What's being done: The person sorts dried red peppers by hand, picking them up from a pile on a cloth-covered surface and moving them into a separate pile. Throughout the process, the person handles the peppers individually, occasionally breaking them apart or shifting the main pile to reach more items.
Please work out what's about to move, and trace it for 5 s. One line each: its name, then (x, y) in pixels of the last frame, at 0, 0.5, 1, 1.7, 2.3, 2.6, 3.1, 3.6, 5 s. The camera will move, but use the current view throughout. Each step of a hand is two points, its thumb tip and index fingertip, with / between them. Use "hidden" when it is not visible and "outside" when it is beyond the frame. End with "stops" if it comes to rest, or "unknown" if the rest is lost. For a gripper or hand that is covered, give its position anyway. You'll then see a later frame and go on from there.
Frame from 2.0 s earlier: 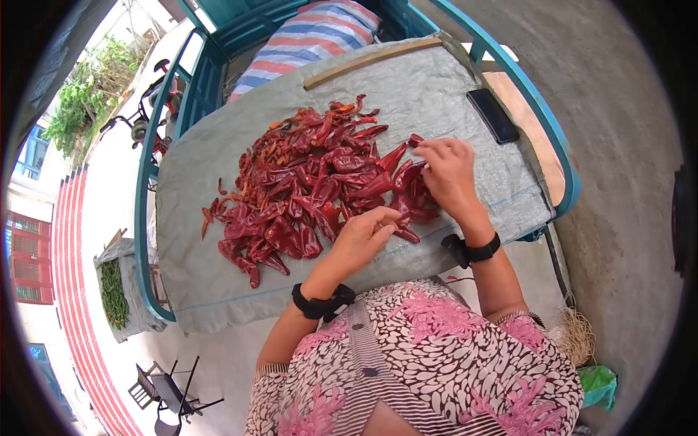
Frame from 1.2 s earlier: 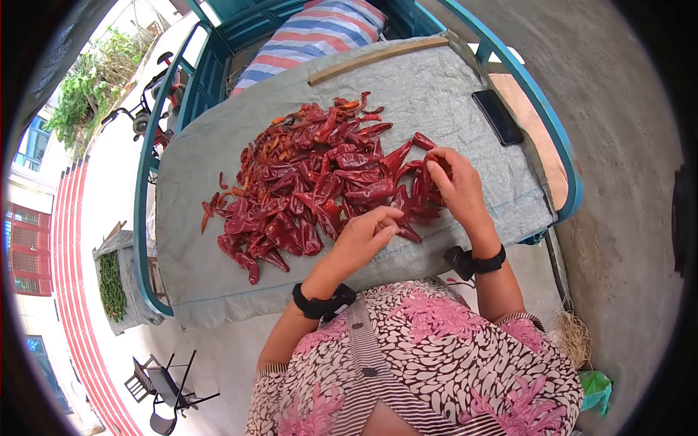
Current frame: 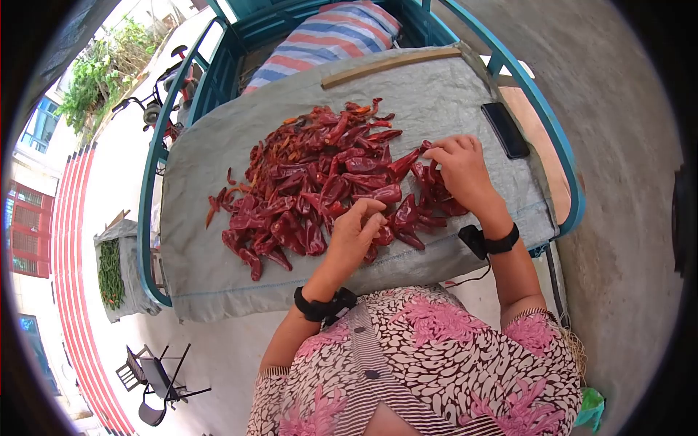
tapered dried red pepper: (405, 163) (402, 156) (425, 145) (425, 145) (425, 145) (425, 145) (425, 145) (425, 145) hidden
plump dried red pepper: (381, 195) (381, 195) (381, 195) (381, 195) (381, 195) (381, 195) (381, 195) (386, 192) (378, 173)
pointed dark red pepper: (408, 238) (408, 238) (408, 238) (408, 238) (408, 238) (398, 228) (402, 240) (417, 194) hidden
left hand: (377, 215)/(382, 208) (373, 219)/(376, 210) (397, 224)/(399, 209) (373, 227)/(367, 208) (328, 249)/(327, 229) (336, 240)/(330, 219) (374, 265)/(372, 235) (375, 204)/(369, 190) (366, 200)/(358, 175)
right hand: (437, 162)/(425, 152) (409, 159)/(403, 150) (437, 190)/(437, 173) (431, 177)/(446, 146) (435, 160)/(446, 143) (402, 238)/(397, 210) (396, 242)/(407, 221) (425, 180)/(441, 162) (384, 177)/(381, 160)

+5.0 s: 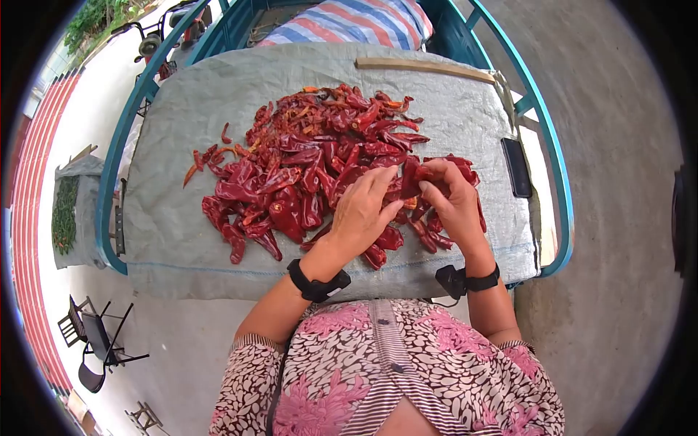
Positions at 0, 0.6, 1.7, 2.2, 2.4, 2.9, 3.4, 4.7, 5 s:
small orange-red dried pepper: (410, 203) (410, 203) (410, 203) (410, 203) (410, 203) (410, 203) (409, 201) (446, 130) hidden
left hand: (394, 203)/(394, 174) (371, 200)/(372, 192) (378, 217)/(381, 209) (375, 218)/(379, 211) (375, 220)/(379, 212) (378, 201)/(362, 167) (399, 214)/(405, 197) (379, 221)/(389, 209) (356, 202)/(351, 182)
right hand: (421, 185)/(423, 167) (387, 174)/(373, 158) (410, 174)/(415, 140) (450, 157)/(449, 142) (409, 162)/(404, 137) (401, 185)/(401, 159) (458, 200)/(476, 176) (436, 139)/(444, 107) (419, 141)/(419, 106)

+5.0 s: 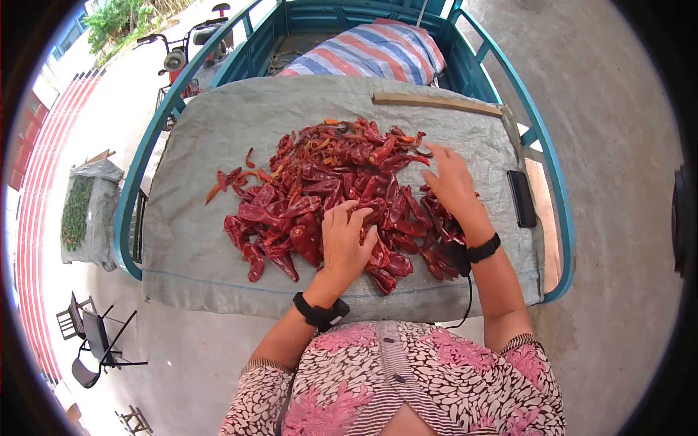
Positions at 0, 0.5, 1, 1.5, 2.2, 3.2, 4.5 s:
left hand: (371, 226)/(367, 209) (373, 234)/(370, 218) (385, 232)/(377, 203) (407, 238)/(411, 215) (364, 161)/(369, 152) (407, 200)/(407, 192) (411, 165)/(411, 157)
right hand: (425, 173)/(426, 142) (395, 164)/(388, 153) (402, 209)/(409, 190) (420, 216)/(425, 197) (460, 222)/(467, 206) (438, 211)/(445, 198) (439, 212)/(450, 193)

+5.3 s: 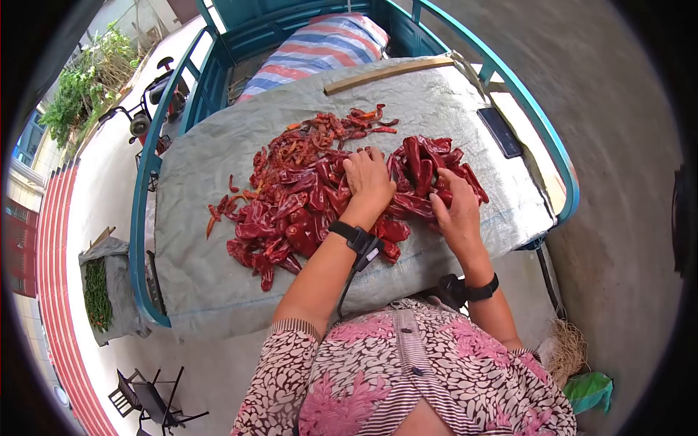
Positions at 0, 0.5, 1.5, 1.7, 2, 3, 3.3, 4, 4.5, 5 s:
left hand: (390, 180)/(375, 153) (372, 165)/(365, 133) (382, 185)/(382, 184) (380, 184)/(383, 181) (350, 179)/(360, 175) (380, 168)/(393, 173) (391, 216)/(397, 196) (386, 209)/(396, 197) (398, 199)/(400, 190) (394, 190)/(391, 178)
right hand: (434, 198)/(442, 170) (435, 208)/(440, 184) (426, 183)/(423, 167) (417, 186)/(412, 173) (416, 191)/(417, 168) (416, 196)/(412, 179) (456, 162)/(468, 141) (438, 210)/(434, 195) (435, 204)/(433, 180) (453, 172)/(457, 150)

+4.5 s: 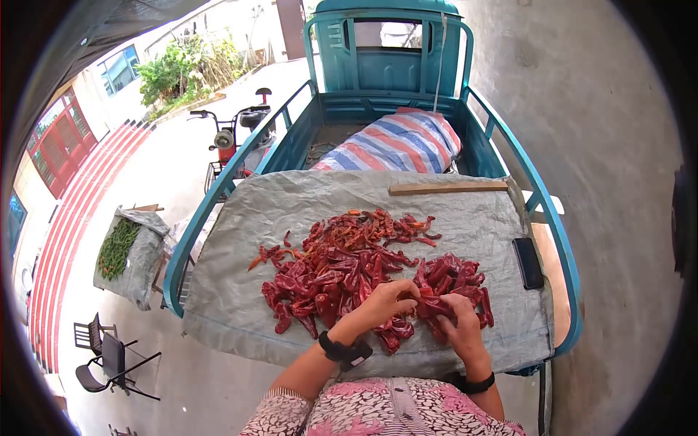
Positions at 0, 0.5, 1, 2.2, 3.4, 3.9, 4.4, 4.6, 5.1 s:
wide dark red pepper: hidden hidden hidden hidden (417, 346) (418, 340) (421, 319) stops
long dark red pepper: hidden hidden hidden (403, 321) (442, 299) hidden hidden hidden hidden
broad dried red pepper: hidden hidden hidden hidden hidden (385, 287) (400, 307) (411, 311) (447, 279)
left hand: (413, 304)/(417, 297) (412, 296)/(414, 285) (412, 302)/(412, 295) (388, 334)/(388, 306) (377, 302)/(383, 284) (385, 302)/(381, 270) (393, 319)/(400, 294) (398, 320)/(402, 297) (388, 294)/(388, 278)
right hand: (441, 316)/(445, 296) (466, 293)/(474, 277) (419, 317)/(425, 303) (411, 326)/(416, 314) (452, 311)/(460, 292) (425, 353)/(428, 337) (426, 321)/(436, 299) (417, 322)/(421, 303) (453, 284)/(462, 265)

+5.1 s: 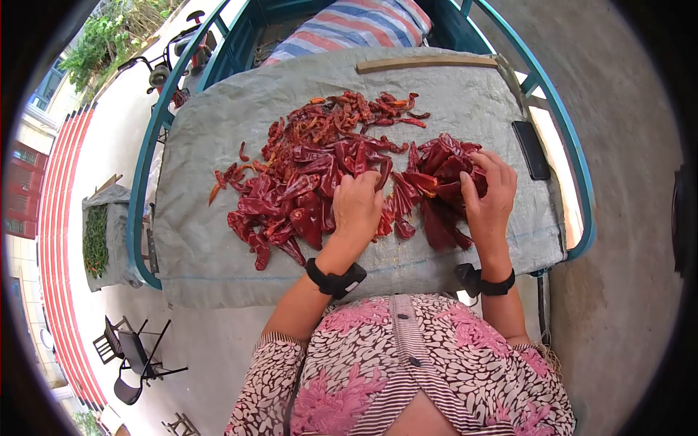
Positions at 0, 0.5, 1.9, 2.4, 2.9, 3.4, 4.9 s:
bright red dried pepper: hidden hidden (294, 241) (380, 282) (380, 282) (375, 263) (407, 207)
left hand: (379, 194)/(376, 174) (367, 173)/(363, 141) (325, 171)/(326, 162) (391, 215)/(386, 187) (360, 207)/(352, 183) (336, 192)/(339, 173) (360, 169)/(342, 146)
right hand: (463, 176)/(474, 152) (434, 180)/(434, 163) (382, 185)/(375, 180) (401, 203)/(399, 185) (401, 184)/(409, 155) (407, 190)/(413, 165) (417, 206)/(417, 181)

